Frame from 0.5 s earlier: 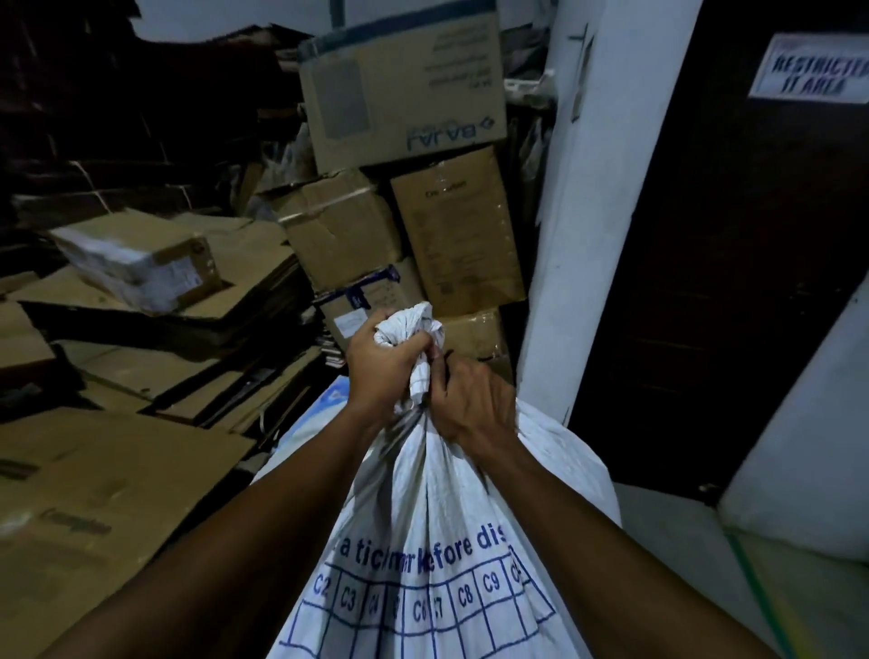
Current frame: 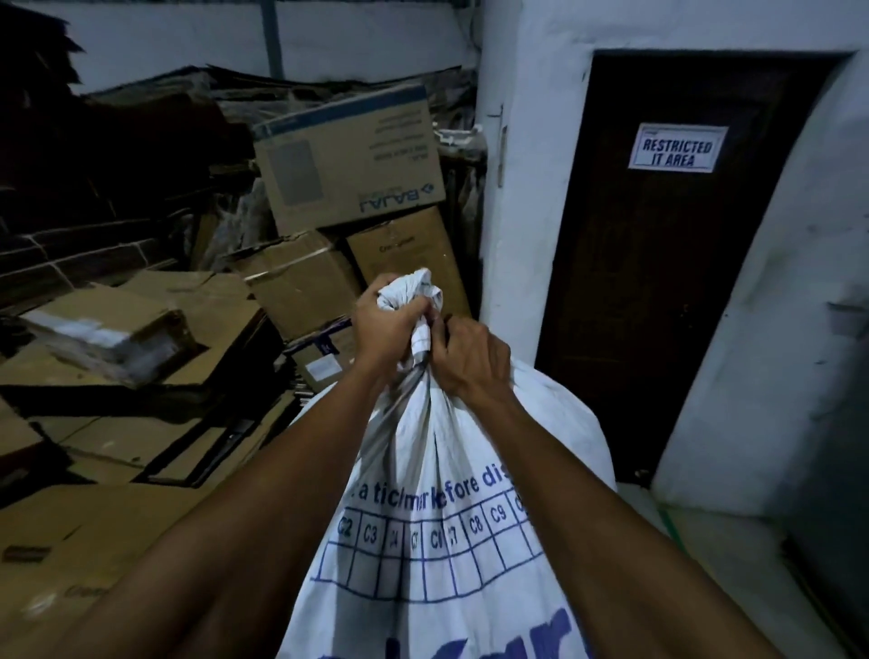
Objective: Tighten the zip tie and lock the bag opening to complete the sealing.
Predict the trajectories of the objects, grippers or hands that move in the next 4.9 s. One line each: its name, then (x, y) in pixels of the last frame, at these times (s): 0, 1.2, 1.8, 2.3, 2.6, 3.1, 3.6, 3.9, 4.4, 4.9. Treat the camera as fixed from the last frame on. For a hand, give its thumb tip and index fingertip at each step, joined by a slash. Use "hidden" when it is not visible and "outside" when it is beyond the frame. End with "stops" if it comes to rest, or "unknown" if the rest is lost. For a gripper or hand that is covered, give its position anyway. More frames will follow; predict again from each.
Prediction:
white woven sack with blue print: (432, 496) (585, 516) (754, 515) (800, 468) (812, 446) (820, 437) (806, 463) (785, 493) (759, 525) (750, 535)
left hand: (422, 307)/(414, 295) (611, 301)/(598, 289) (770, 326)/(757, 311) (827, 329)/(820, 318) (839, 330)/(831, 323) (827, 353)/(820, 345) (814, 402)/(807, 394) (796, 440)/(792, 430) (779, 475)/(776, 467) (774, 485)/(764, 472)
right hand: (434, 313)/(446, 340) (615, 315)/(616, 341) (778, 335)/(768, 359) (830, 338)/(825, 360) (837, 340)/(831, 360) (823, 363)/(819, 374) (792, 432)/(800, 419) (778, 463)/(787, 454) (766, 497)/(773, 484) (760, 506)/(771, 495)

